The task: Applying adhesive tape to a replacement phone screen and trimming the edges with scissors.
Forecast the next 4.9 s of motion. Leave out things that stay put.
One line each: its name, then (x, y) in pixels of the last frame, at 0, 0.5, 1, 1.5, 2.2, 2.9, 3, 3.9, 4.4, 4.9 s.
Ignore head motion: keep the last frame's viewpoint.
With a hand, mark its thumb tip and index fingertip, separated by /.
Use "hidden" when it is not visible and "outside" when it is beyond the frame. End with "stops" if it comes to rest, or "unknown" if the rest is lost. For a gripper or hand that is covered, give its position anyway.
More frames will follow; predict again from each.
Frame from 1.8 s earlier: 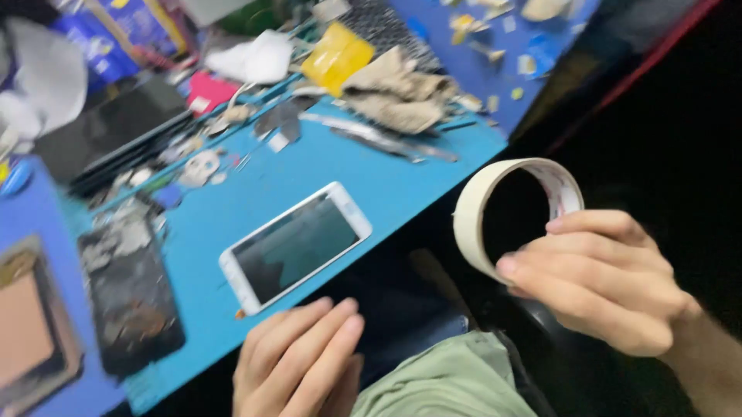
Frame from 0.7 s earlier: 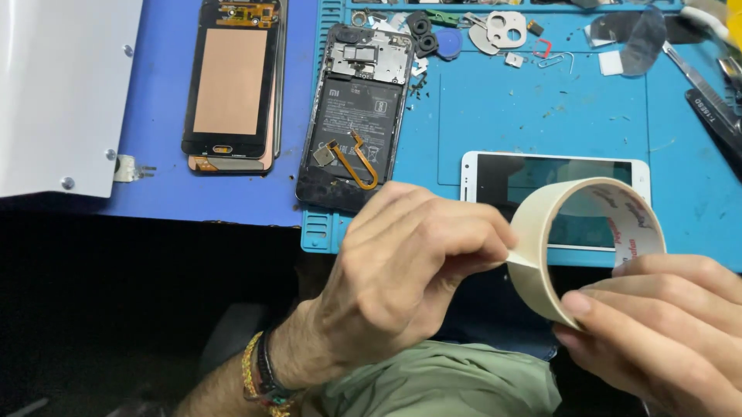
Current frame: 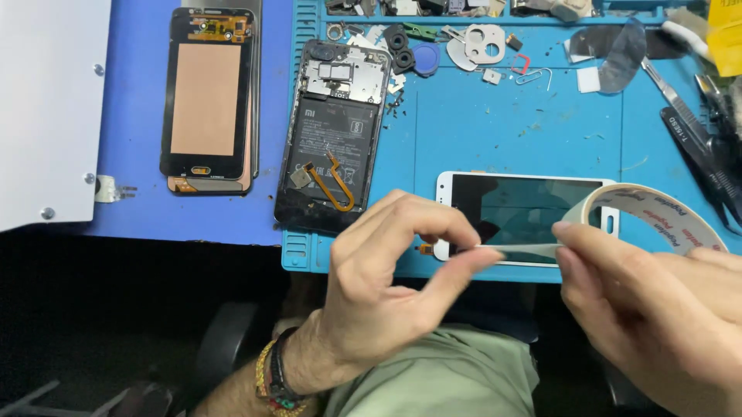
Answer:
roll of masking tape: (643, 232) (652, 218) (671, 216) (688, 215) (707, 212) (700, 210) (700, 211) (698, 211) (689, 191) (698, 194)
left hand: (491, 245)/(467, 241) (437, 180)/(424, 192) (439, 169)/(431, 181) (444, 164)/(439, 178) (445, 164)/(440, 176) (449, 161)/(440, 175) (451, 162)/(441, 174) (460, 162)/(448, 187) (436, 144)/(444, 188) (450, 129)/(473, 113)
right hand: (570, 259)/(562, 224) (599, 268)/(584, 197) unknown

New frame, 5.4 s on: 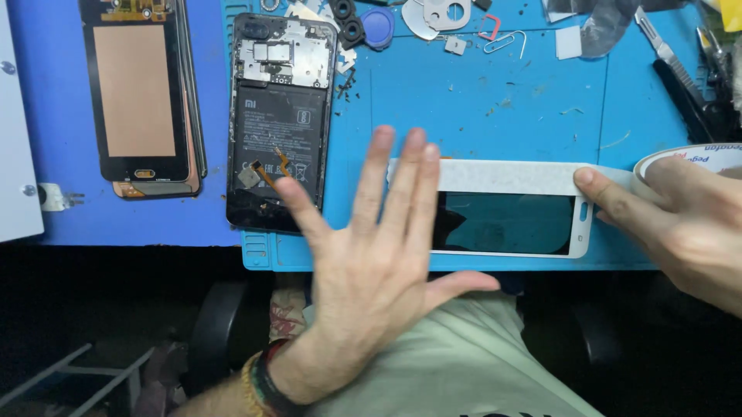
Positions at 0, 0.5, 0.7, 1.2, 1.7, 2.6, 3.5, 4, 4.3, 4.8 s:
roll of masking tape: (691, 177) (693, 162) (709, 160) (717, 158) (712, 155) (736, 253) (674, 223) (584, 260) (618, 234) (662, 229)
left hand: (522, 302)/(450, 147) (612, 314)/(563, 157) (605, 304)/(585, 160) (612, 300)/(594, 162) (584, 179)/(585, 164) (570, 155)/(586, 168) (596, 230)/(568, 253) (463, 242)/(432, 272) (409, 226)/(387, 263) (386, 214)/(361, 250)
right hand: (629, 216)/(579, 158) (611, 209)/(578, 150) (601, 218)/(604, 164) (626, 174)/(664, 169) (616, 174)/(655, 183) (636, 265)/(629, 255) (597, 273)/(623, 192) (553, 329)/(540, 281) (599, 312)/(563, 247) (657, 293)/(622, 227)

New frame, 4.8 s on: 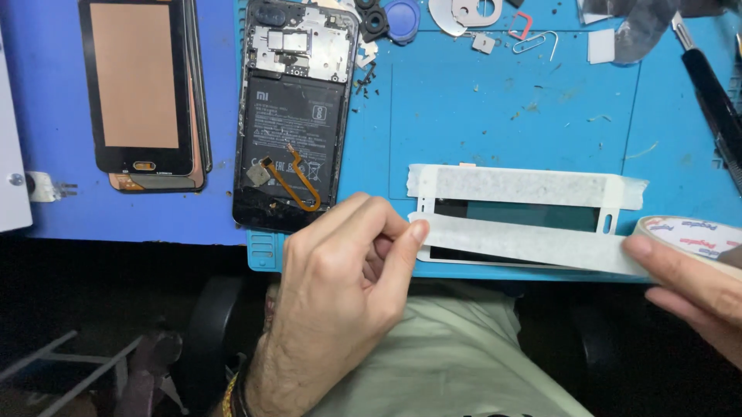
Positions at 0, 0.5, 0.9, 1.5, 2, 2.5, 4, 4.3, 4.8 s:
roll of masking tape: (692, 246) (702, 237) (711, 228) (706, 225) (707, 227) (704, 226) (716, 224) (741, 217) outside
left hand: (417, 222)/(390, 259) (416, 210)/(392, 246) (413, 212)/(389, 246) (414, 213)/(389, 245) (416, 212)/(390, 246) (414, 214)/(390, 245) (470, 300)/(449, 208) (550, 335)/(543, 209) (534, 316)/(516, 203)

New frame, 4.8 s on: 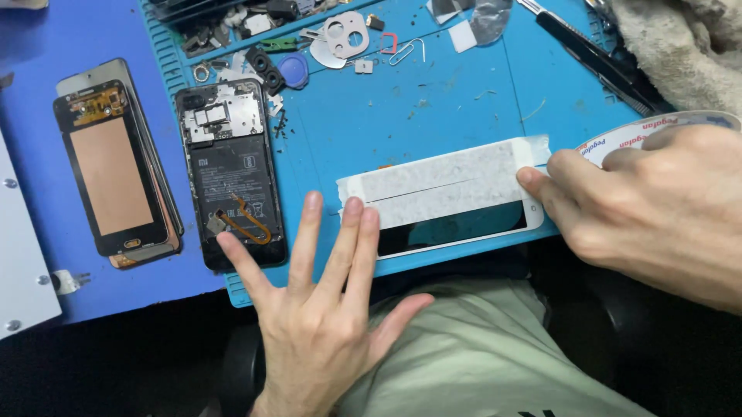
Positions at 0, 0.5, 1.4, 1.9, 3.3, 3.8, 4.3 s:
roll of masking tape: (655, 141) (646, 135) (652, 133) (655, 131) (425, 245) (513, 233) (594, 207)
left hand: (451, 297)/(386, 204) (569, 273)/(534, 162) (513, 173)/(508, 174) (503, 177)/(512, 171) (352, 248)/(337, 274) (324, 275)/(300, 307) (309, 276)/(292, 312)
right hand: (577, 193)/(539, 167) (536, 182)/(616, 172) (554, 168)/(611, 180) (569, 177)/(578, 201) (445, 312)/(413, 270) (487, 306)/(451, 252) (605, 274)/(558, 226)

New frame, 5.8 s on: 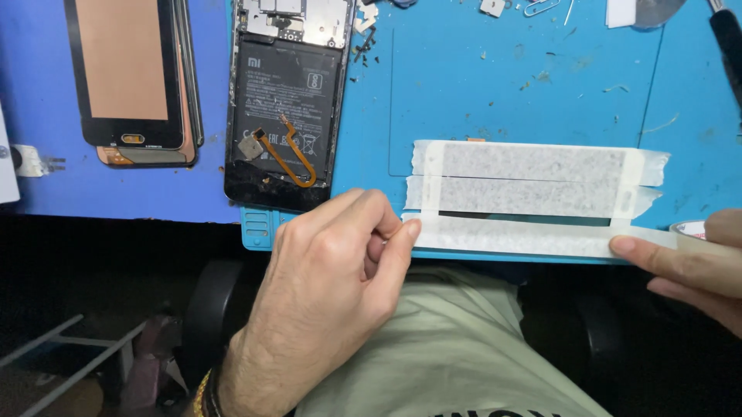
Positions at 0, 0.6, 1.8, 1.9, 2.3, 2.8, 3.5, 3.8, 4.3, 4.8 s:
roll of masking tape: hidden (689, 237) (684, 238) (684, 238) (684, 230) (678, 223) hidden hidden hidden hidden
left hand: (412, 225)/(380, 253) (412, 227)/(380, 254) (411, 227)/(382, 254) (411, 226)/(382, 253) (413, 221)/(384, 246) (384, 213)/(360, 257) (534, 295)/(581, 213) (568, 279)/(630, 216) (617, 293)/(681, 215) (657, 277)/(713, 231)

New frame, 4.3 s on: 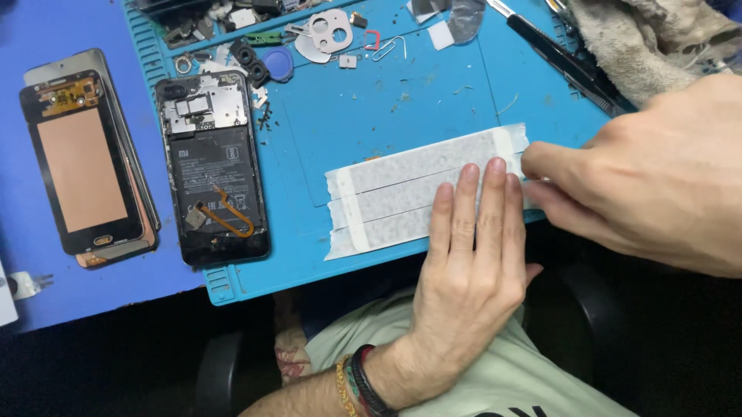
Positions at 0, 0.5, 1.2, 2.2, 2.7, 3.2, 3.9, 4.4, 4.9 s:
roll of masking tape: hidden hidden (601, 152) (708, 247) (723, 328) outside outside hidden hidden
white-framed replacement phone screen: (431, 191) (431, 191) (431, 191) (431, 191) (431, 191) (431, 191) (431, 191) (454, 167) (465, 169)
left hand: (528, 261)/(511, 181) (515, 235)/(535, 185) (496, 192)/(505, 191) (519, 198)/(530, 145) (610, 340)/(642, 259) (472, 341)/(488, 324) (488, 230)/(497, 170) (497, 225)/(467, 123) (489, 223)/(437, 224)
right hand: (528, 181)/(571, 168) (553, 179)/(599, 172) (540, 177)/(586, 190) (666, 259)/(691, 199) (679, 335)/outside outside outside unknown

